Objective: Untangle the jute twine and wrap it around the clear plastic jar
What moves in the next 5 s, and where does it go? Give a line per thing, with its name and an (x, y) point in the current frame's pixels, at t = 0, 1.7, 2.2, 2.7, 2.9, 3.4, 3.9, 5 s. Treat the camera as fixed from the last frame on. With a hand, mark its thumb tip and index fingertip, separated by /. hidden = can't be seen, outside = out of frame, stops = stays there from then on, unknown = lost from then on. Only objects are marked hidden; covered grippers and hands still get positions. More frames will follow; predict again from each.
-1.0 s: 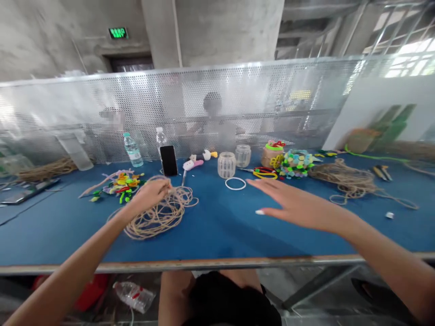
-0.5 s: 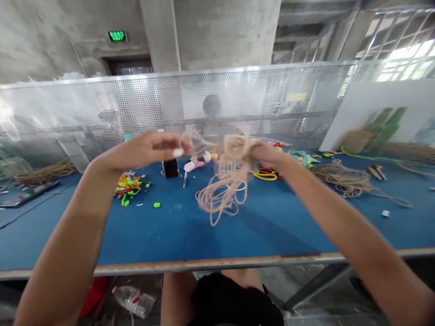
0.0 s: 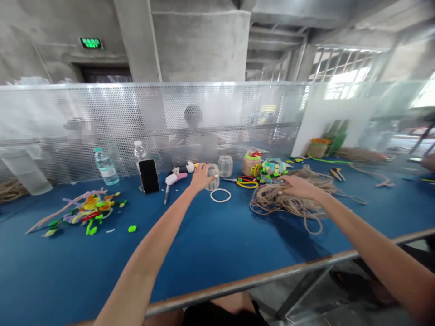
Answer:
tangled jute twine bundle: (284, 201) (310, 196) (311, 199) (290, 219) (287, 216) (276, 230) (288, 242) (231, 207)
clear plastic jar with tape strips: (212, 177) (200, 192) (200, 192) (200, 192) (200, 192) (200, 192) (200, 192) (200, 188)
left hand: (214, 175)/(212, 167) (202, 183)/(198, 191) unknown
right hand: (275, 183)/(278, 184) (342, 170)/(344, 169) (348, 180)/(344, 183) (287, 168)/(279, 160) (254, 175)/(247, 175) (294, 172)/(291, 170) (243, 180)/(242, 187) (210, 178)/(216, 179)

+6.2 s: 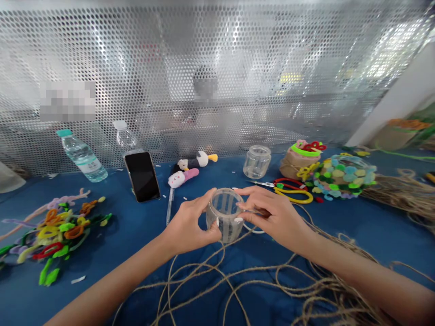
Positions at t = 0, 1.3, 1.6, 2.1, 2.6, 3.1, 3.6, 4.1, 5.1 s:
tangled jute twine bundle: (325, 288) (328, 292) (328, 291) (331, 294) (329, 295) (326, 295) (327, 296) (330, 302) (334, 312)
clear plastic jar with tape strips: (225, 216) (223, 215) (222, 215) (224, 214) (224, 217) (223, 217) (224, 217) (226, 218) (228, 226)
left hand: (214, 224)/(223, 191) (213, 224)/(227, 192) (199, 207)/(215, 194) (202, 204)/(204, 199) (206, 213)/(216, 207) (203, 215)/(213, 210) (205, 216)/(215, 218) (206, 216)/(211, 217) (207, 222)/(213, 196)
right hand: (241, 210)/(249, 218) (239, 212)/(242, 214) (241, 211)/(241, 214) (243, 208)/(245, 211) (242, 208)/(242, 210) (241, 209)/(241, 212) (241, 210)/(239, 210) (241, 222)/(238, 214) (245, 236)/(234, 231)

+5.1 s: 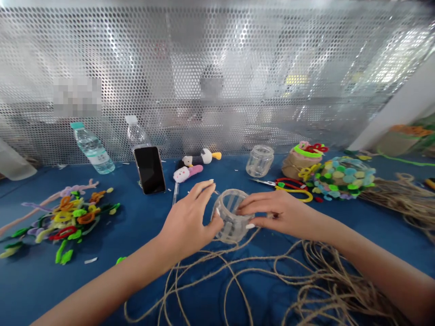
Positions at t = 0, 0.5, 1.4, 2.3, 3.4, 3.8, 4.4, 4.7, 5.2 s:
tangled jute twine bundle: (325, 285) (336, 322) hidden outside outside outside outside outside outside
clear plastic jar with tape strips: (232, 216) (232, 218) (232, 218) (231, 229) (230, 224) (231, 225) (231, 226) (231, 226) (229, 223)
left hand: (214, 210)/(219, 187) (228, 224)/(233, 235) unknown
right hand: (249, 224)/(238, 220) (267, 238)/(248, 212) outside/(301, 319) (247, 229)/(240, 224) (253, 222)/(248, 221) (251, 230)/(247, 221) (253, 229)/(247, 225) (257, 225)/(249, 228) (251, 231)/(246, 210)

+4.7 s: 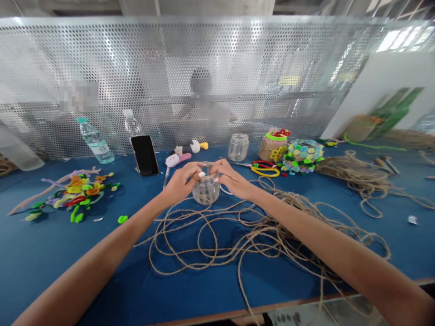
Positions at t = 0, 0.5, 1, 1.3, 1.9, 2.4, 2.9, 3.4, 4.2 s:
left hand: (200, 173)/(202, 181) (196, 174)/(197, 182) (204, 182)/(205, 185) (205, 183)/(206, 187) (197, 176)/(201, 183) (196, 179)/(198, 190) (197, 180)/(198, 190) stops
right hand: (217, 177)/(212, 179) (214, 181)/(213, 171) (217, 183)/(212, 177) (217, 184)/(213, 185) (218, 183)/(215, 181) (214, 183)/(210, 184) (214, 186)/(212, 185) (216, 183)/(215, 190) (216, 182)/(214, 190)

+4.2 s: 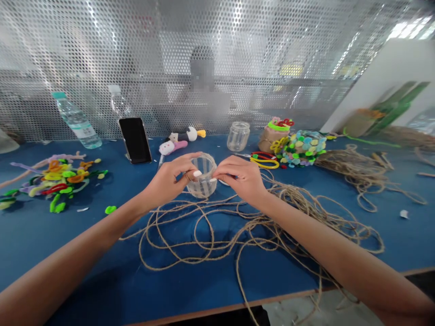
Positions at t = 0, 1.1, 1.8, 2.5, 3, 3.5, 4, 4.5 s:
clear plastic jar with tape strips: (202, 177) (201, 176) (199, 188) (198, 189) (197, 188) (196, 186) (182, 181) (182, 181)
left hand: (196, 172)/(198, 183) (192, 167)/(195, 176) (191, 168)/(196, 175) (189, 170)/(192, 180) (186, 167)/(190, 175) (185, 163)/(190, 170) (183, 161)/(193, 155) (200, 171)/(206, 171)
right hand: (216, 172)/(213, 181) (213, 176)/(216, 183) (211, 180)/(211, 178) (213, 180)/(214, 185) (211, 187)/(211, 177) (213, 176)/(222, 173) (221, 159)/(215, 165) (215, 168)/(205, 169)

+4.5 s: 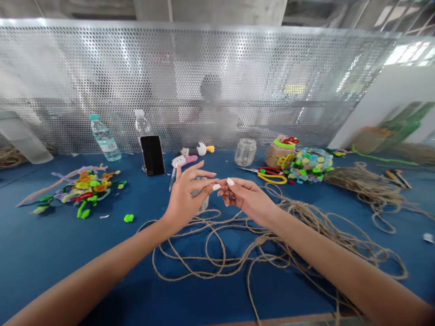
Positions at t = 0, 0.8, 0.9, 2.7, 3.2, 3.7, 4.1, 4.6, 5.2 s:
thin white tape ring: (239, 191) (239, 191) (239, 191) (252, 180) (255, 178) (275, 162) (267, 157) (264, 173) (262, 178)
left hand: (214, 184)/(219, 185) (196, 164)/(206, 161) (198, 166)/(209, 159) unknown
right hand: (228, 182)/(219, 183) (236, 174)/(227, 169) (236, 174)/(228, 169) (257, 185)/(247, 185) (256, 182)/(257, 183) (271, 173)/(269, 172) (281, 168)/(271, 171) (280, 173)/(272, 178) (271, 175)/(268, 185)

